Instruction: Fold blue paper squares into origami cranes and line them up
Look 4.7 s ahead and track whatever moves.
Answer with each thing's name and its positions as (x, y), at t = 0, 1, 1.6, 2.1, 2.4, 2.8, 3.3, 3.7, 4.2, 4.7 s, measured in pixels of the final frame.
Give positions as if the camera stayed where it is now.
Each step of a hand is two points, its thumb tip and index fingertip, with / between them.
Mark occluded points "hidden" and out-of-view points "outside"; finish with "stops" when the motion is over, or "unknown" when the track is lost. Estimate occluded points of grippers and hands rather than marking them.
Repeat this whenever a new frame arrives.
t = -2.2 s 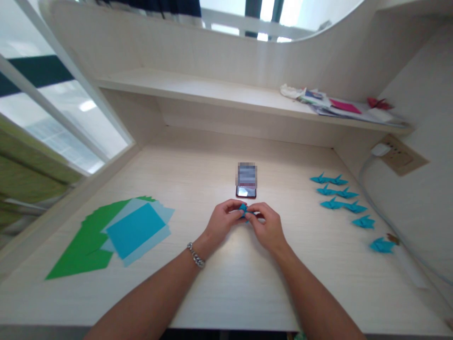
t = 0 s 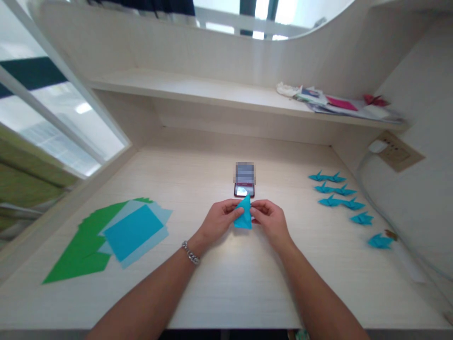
left hand: (244, 211)/(249, 202) (236, 214)/(239, 201) (245, 209)/(246, 204) (243, 213)/(245, 208) (243, 213)/(245, 207) (242, 212)/(244, 204) (242, 212)/(246, 210) (243, 215)/(246, 215) (243, 215)/(247, 214) (244, 215)/(248, 210)
right hand: (251, 209)/(252, 206) (247, 213)/(243, 211) (250, 206)/(246, 210) (246, 214)/(244, 218) (246, 210)/(243, 214) (244, 219)/(242, 212) (244, 214)/(241, 209) stops

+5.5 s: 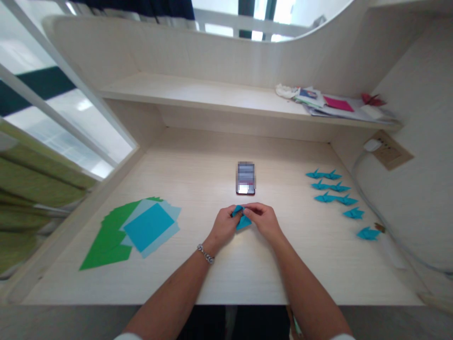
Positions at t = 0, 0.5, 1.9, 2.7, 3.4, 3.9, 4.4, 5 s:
left hand: (245, 212)/(248, 213) (247, 213)/(250, 208) (245, 215)/(247, 206) (248, 214)/(248, 220) (249, 218)/(247, 223) (246, 212)/(247, 207) stops
right hand: (245, 212)/(242, 207) (248, 206)/(246, 207) (248, 211)/(245, 209) (248, 208)/(246, 206) (251, 204)/(249, 206) (247, 213)/(245, 209) stops

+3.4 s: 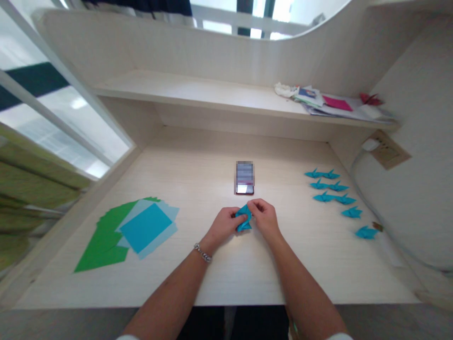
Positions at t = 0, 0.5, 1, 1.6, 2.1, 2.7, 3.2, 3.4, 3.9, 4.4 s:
left hand: (248, 218)/(246, 223) (245, 212)/(246, 206) (240, 208)/(245, 204) (241, 209)/(246, 204) (242, 210)/(247, 206) (244, 213)/(246, 208) (245, 213)/(245, 207) (243, 212)/(245, 206) (245, 213)/(246, 204) (243, 209)/(243, 205)
right hand: (250, 204)/(248, 206) (246, 213)/(244, 209) (247, 210)/(247, 206) (247, 210)/(245, 207) (246, 211)/(245, 209) (245, 214)/(245, 212) (246, 210)/(244, 207) stops

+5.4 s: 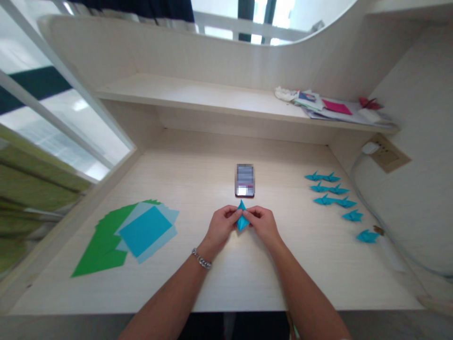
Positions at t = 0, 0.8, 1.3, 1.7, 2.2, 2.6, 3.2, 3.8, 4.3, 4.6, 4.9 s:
partly folded blue origami paper: (242, 217) (246, 227) (246, 226) (247, 229) (247, 227) (248, 226) (245, 216) (247, 212) (246, 218) stops
left hand: (243, 212)/(242, 212) (249, 222)/(248, 225) (248, 220)/(247, 224) (250, 223)/(248, 226) (249, 223)/(248, 226) (249, 223)/(250, 220) (245, 216)/(243, 206) (251, 224)/(248, 209) (244, 216)/(244, 211) (242, 217)/(242, 214) (241, 218)/(243, 215)
right hand: (245, 213)/(244, 215) (249, 215)/(247, 213) (251, 210)/(250, 204) (248, 214)/(249, 207) (252, 210)/(251, 207) (250, 210)/(250, 212) (246, 213)/(245, 210) (249, 210)/(249, 207) (247, 215)/(246, 211) stops

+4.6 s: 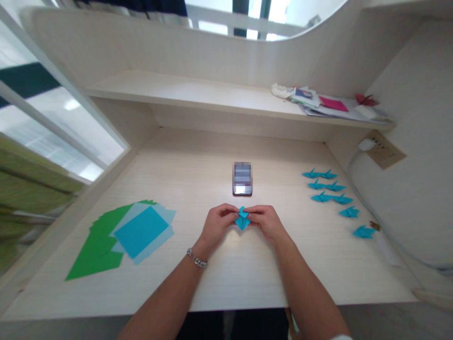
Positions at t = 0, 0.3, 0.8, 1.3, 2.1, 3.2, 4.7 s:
partly folded blue origami paper: (242, 219) (243, 220) (242, 211) (242, 216) (239, 208) (238, 207) (236, 215)
left hand: (240, 215)/(240, 212) (239, 216)/(240, 213) (246, 219)/(241, 208) (238, 212)/(237, 206) (242, 211)/(240, 206) (240, 212)/(240, 202) (239, 214)/(240, 208)

